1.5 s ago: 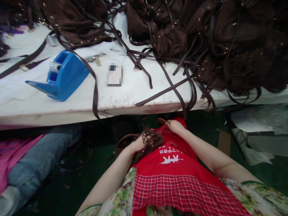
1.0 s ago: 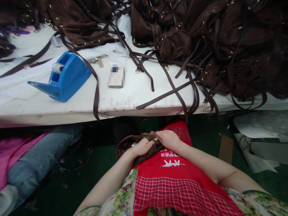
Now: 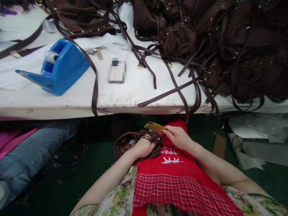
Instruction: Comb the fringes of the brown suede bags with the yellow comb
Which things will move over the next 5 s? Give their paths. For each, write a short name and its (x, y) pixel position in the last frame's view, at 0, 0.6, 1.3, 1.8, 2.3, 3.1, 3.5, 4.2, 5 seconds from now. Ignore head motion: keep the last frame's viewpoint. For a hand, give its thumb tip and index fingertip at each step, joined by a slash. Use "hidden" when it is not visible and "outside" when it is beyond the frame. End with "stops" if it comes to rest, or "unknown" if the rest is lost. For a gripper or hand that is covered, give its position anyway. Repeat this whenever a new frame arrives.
yellow wide-tooth comb: (157, 127) (153, 130) (152, 131) (152, 130) (150, 132) (155, 128) (153, 130) (159, 123) (151, 127)
left hand: (159, 140)/(162, 140) (157, 140)/(162, 137) (157, 140)/(162, 136) (156, 140)/(161, 135) (155, 140)/(161, 136) (152, 138)/(158, 134) (152, 139)/(158, 136) (146, 135)/(148, 128) (127, 127)/(123, 124)
right hand: (164, 131)/(162, 133) (161, 134)/(161, 136) (160, 134)/(159, 137) (159, 134)/(159, 136) (157, 135)/(155, 135) (163, 133)/(160, 133) (160, 134)/(158, 134) (158, 133)/(155, 126) (151, 141)/(147, 135)

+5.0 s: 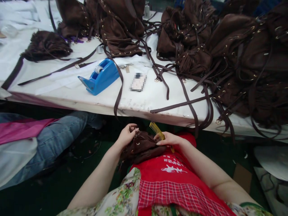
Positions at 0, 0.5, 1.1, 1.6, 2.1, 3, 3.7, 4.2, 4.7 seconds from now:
yellow wide-tooth comb: (159, 132) (155, 141) (159, 131) (163, 122) (156, 138) (161, 134) (157, 137) (168, 134) (159, 137)
left hand: (138, 128)/(135, 125) (155, 125)/(157, 134) (153, 148)/(157, 146) (162, 146)/(161, 153) (162, 142)/(158, 150) (166, 144)/(158, 152) (166, 145)/(162, 152) (167, 150)/(163, 154) (163, 142)/(158, 149)
right hand: (157, 145)/(154, 140) (159, 157)/(157, 151) (161, 141)/(159, 139) (162, 131)/(161, 127) (160, 142)/(161, 143) (165, 138)/(165, 142) (163, 139)/(164, 142) (165, 136)/(167, 138) (166, 139)/(165, 140)

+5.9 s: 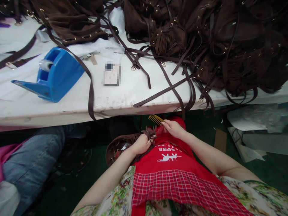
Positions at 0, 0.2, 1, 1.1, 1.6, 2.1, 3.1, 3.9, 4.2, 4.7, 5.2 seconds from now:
yellow wide-tooth comb: (158, 120) (153, 128) (149, 133) (149, 132) (156, 125) (151, 129) (152, 132) (155, 126) (155, 120) (149, 123) (144, 127)
left hand: (155, 135)/(156, 142) (157, 138)/(160, 139) (158, 140)/(161, 141) (158, 140)/(161, 140) (155, 138)/(156, 144) (160, 141)/(159, 141) (160, 143)/(157, 142) (158, 141)/(157, 144) (142, 126)/(145, 136) (143, 130)/(145, 134) (146, 132)/(146, 137)
right hand: (162, 124)/(163, 129) (159, 131)/(161, 134) (155, 134)/(158, 134) (155, 134)/(157, 133) (159, 125)/(161, 127) (158, 131)/(160, 134) (159, 134)/(161, 136) (156, 128)/(158, 129) (159, 122)/(160, 126) (155, 126)/(157, 131) (150, 130)/(152, 132)

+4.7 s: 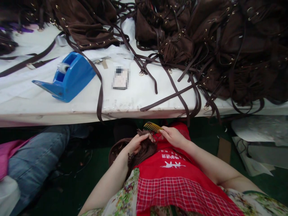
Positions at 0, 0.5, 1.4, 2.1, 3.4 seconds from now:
yellow wide-tooth comb: (154, 127) (149, 131) (156, 126) (152, 127) (146, 136)
left hand: (149, 134)/(151, 139) (152, 136)/(152, 142) (150, 137)/(147, 144) (148, 138)/(146, 144) (154, 139)/(147, 147)
right hand: (161, 131)/(162, 136) (155, 134)/(157, 136) (161, 130)/(163, 136) (158, 131)/(160, 137) (152, 137)/(153, 137)

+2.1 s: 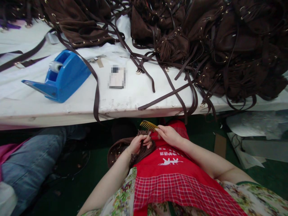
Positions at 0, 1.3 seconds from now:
yellow wide-tooth comb: (150, 126) (145, 134)
left hand: (147, 136)/(144, 143) (153, 138)/(146, 145)
right hand: (156, 130)/(158, 135) (151, 136)/(152, 136)

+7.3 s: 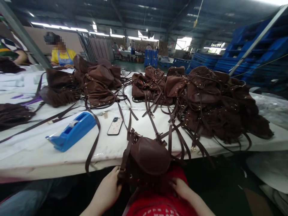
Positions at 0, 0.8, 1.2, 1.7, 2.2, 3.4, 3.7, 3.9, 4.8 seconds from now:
yellow wide-tooth comb: hidden (169, 172) (122, 191) outside (135, 173) (137, 173) (132, 180) (133, 179) (135, 175)
brown suede fringed bag: (146, 161) (127, 206) outside outside outside outside outside outside outside
left hand: (121, 181)/(128, 171) outside outside (116, 194)/(110, 194) outside (128, 192)/(127, 188) (127, 193)/(131, 190) (117, 184)/(125, 176) (119, 177)/(122, 174)
right hand: (171, 185)/(170, 188) (172, 188)/(168, 179) (131, 203)/(125, 200) outside (135, 189)/(133, 178) (136, 188)/(137, 184) (130, 197)/(130, 188) (128, 196)/(132, 194) (130, 193)/(132, 194)

